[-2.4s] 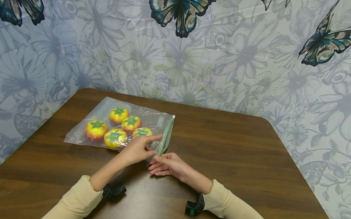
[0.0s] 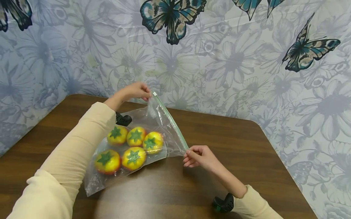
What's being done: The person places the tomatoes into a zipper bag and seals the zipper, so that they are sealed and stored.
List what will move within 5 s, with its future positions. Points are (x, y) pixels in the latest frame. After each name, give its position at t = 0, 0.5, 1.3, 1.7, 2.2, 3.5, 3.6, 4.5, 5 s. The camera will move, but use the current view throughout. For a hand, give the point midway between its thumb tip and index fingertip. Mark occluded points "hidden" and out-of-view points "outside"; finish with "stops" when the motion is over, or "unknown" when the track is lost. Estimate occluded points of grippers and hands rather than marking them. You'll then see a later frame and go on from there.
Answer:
clear zipper bag of tomatoes: (134, 145) (154, 152) (156, 142) (155, 141) (153, 141) (153, 141) (153, 141) (150, 140) (150, 140)
left hand: (150, 96) (145, 99) (154, 80) (162, 78) (164, 76) (162, 74) (161, 74) (154, 72) (150, 71)
right hand: (185, 155) (211, 137) (211, 110) (180, 82) (168, 77) (171, 80) (171, 81) (176, 88) (179, 92)

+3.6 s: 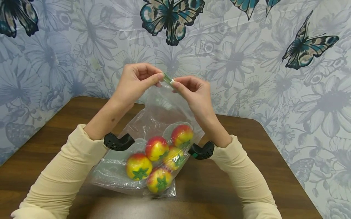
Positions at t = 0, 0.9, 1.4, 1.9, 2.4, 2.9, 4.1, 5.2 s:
clear zipper bag of tomatoes: (155, 141) (152, 140) (152, 140) (151, 139) (150, 139) stops
left hand: (162, 75) (154, 74) (151, 73) (147, 72) (142, 71) (137, 70) (128, 70) (128, 73)
right hand: (172, 82) (176, 89) (179, 92) (184, 96) (190, 100) (195, 104) (207, 110) (209, 112)

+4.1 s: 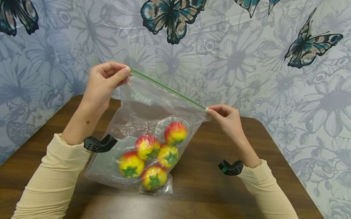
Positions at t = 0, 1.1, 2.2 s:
clear zipper bag of tomatoes: (147, 136) (148, 137) (157, 140)
left hand: (128, 69) (128, 72) (156, 126)

